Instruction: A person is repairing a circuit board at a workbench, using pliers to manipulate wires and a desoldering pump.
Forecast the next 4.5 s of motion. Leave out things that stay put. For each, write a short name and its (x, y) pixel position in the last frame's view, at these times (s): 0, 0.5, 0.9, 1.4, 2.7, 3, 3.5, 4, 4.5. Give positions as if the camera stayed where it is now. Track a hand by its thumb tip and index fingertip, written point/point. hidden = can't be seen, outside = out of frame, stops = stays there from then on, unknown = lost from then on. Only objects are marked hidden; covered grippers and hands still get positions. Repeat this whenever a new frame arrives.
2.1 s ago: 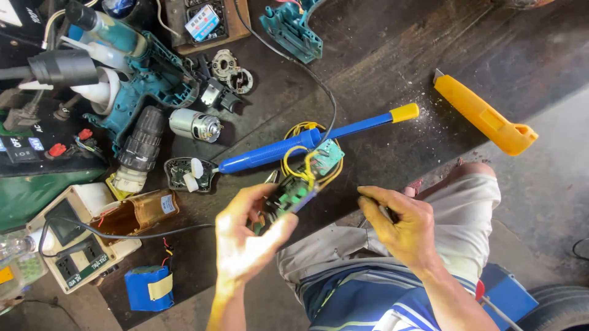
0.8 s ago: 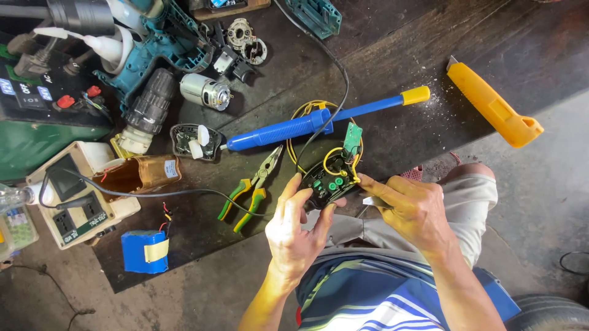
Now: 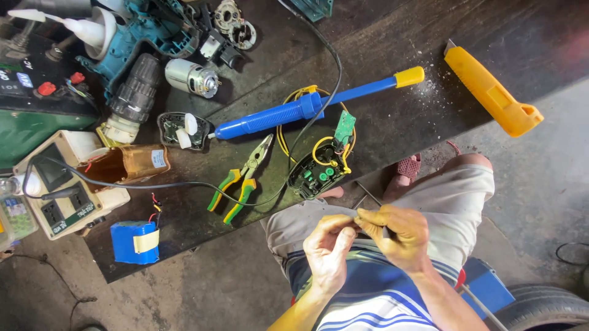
small flat metal blade tool: (385, 232) (383, 249) (388, 254) (376, 248) (380, 248) (374, 250) stops
left hand: (351, 231)/(349, 220) (350, 247)/(355, 239) (360, 255)/(360, 248) (357, 237)/(359, 234) (358, 241)/(360, 247) (361, 242)/(362, 245) (360, 244)/(364, 247) (359, 239)/(361, 243) (364, 243)/(366, 243)
right hand: (357, 221)/(359, 213) (358, 253)/(357, 250) (360, 250)/(364, 261) (368, 254)/(367, 223) (372, 253)/(364, 227) (365, 254)/(360, 230) (366, 252)/(366, 233) (374, 251)/(368, 224) (370, 257)/(368, 230)

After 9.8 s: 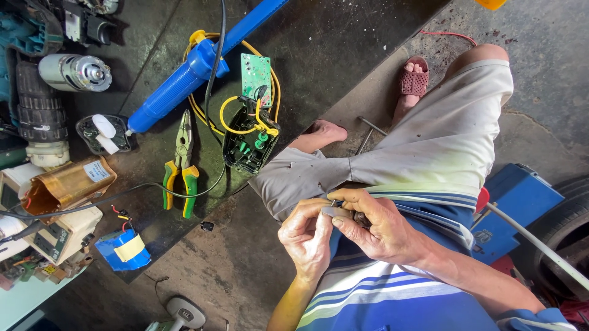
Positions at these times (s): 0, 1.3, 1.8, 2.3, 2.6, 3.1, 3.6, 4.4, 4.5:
small flat metal blade tool: (342, 213) (342, 213) (330, 189) (287, 173) (287, 172) (285, 170) (292, 165) stops
left hand: (326, 211)/(331, 210) (324, 208)/(331, 213) (229, 194)/(227, 193) (228, 176)/(230, 177) (233, 167)/(229, 178) (247, 161)/(238, 168) (247, 165)/(241, 155) (246, 164)/(250, 162) (246, 163)/(251, 161)
right hand: (336, 222)/(332, 195) (338, 219)/(331, 193) (310, 188)/(311, 169) (280, 161)/(264, 156) (283, 157)/(269, 155) (285, 158)/(269, 151) (283, 159)/(264, 149) (277, 161)/(265, 150) (277, 161)/(266, 151)

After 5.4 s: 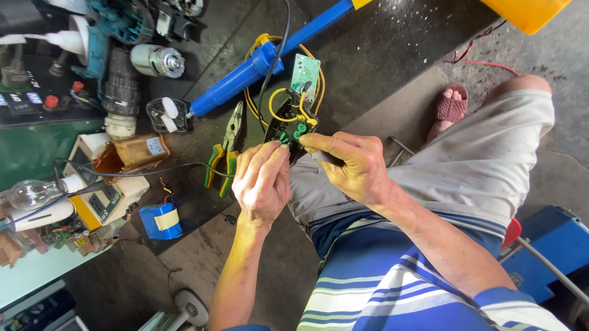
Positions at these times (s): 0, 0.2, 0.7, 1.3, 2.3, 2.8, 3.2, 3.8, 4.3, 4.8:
black plastic casing with green buttons and wired circuit board: (289, 129) (288, 130) (281, 125) (280, 116) (280, 120) (281, 119) (277, 118) stops
small flat metal blade tool: (326, 159) (327, 157) (342, 146) (301, 153) hidden hidden (301, 188) stops
left hand: (284, 152)/(286, 146) (300, 162)/(277, 144) (258, 158)/(254, 132) (263, 149)/(264, 124) (264, 144)/(272, 126) (260, 143)/(271, 127) (252, 141)/(265, 127) (262, 137)/(271, 119) (262, 139)/(270, 123) (262, 141)/(270, 126)
right hand: (312, 146)/(301, 142) (314, 147)/(302, 144) (314, 133)/(311, 107) (280, 143)/(278, 126) (292, 148)/(287, 147) (307, 166)/(292, 133) (298, 166)/(280, 148) (301, 163)/(282, 149) stops

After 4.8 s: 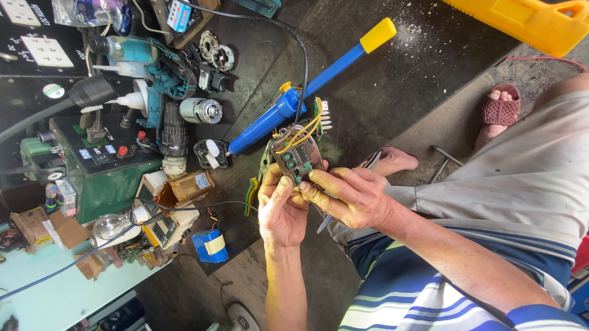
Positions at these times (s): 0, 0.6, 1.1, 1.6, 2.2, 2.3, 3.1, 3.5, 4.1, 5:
black plastic casing with green buttons and wired circuit board: (297, 154) (298, 153) (297, 154) (312, 155) (320, 155) (319, 155) (321, 153) (322, 154) (323, 161) (319, 158)
small flat metal blade tool: (326, 222) (327, 221) (331, 224) (365, 188) (377, 180) (377, 179) (377, 178) (379, 177) (386, 175) (387, 174)
left hand: (287, 178)/(294, 164) (287, 178)/(293, 163) (295, 182)/(292, 163) (318, 184)/(295, 171) (329, 181)/(307, 173) (329, 181)/(310, 173) (333, 181)/(318, 173) (331, 182)/(316, 174) (333, 190)/(304, 181) (322, 188)/(305, 178)
right hand: (320, 197)/(305, 187) (322, 197)/(305, 187) (320, 195)/(309, 189) (329, 174)/(331, 152) (349, 162)/(344, 151) (350, 161)/(343, 151) (355, 157)/(343, 146) (355, 158)/(345, 147) (357, 155)/(350, 137) (352, 157)/(351, 142)

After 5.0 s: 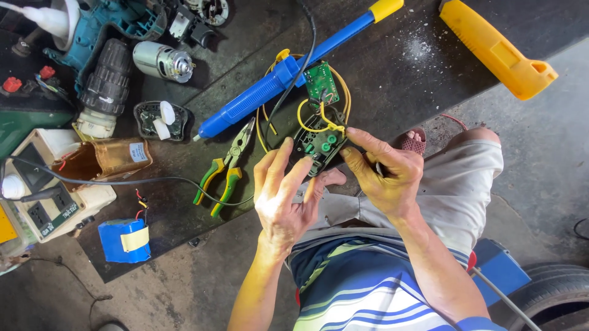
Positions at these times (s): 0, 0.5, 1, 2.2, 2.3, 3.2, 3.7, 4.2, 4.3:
black plastic casing with green buttons and wired circuit board: (319, 142) (324, 137) (328, 135) (332, 134) (333, 134) (331, 132) (326, 135) stops
left hand: (321, 172)/(308, 158) (326, 169)/(318, 156) (331, 168)/(322, 154) (335, 166)/(315, 146) (334, 166)/(310, 146) (333, 164)/(320, 146) (319, 158)/(319, 152) (320, 157)/(320, 150) (327, 160)/(319, 144)
right hand: (345, 149)/(352, 133) (348, 149)/(352, 130) (352, 148)/(355, 129) (358, 144)/(361, 125) (358, 144)/(362, 125) (359, 143)/(358, 125) (350, 145)/(353, 126) stops

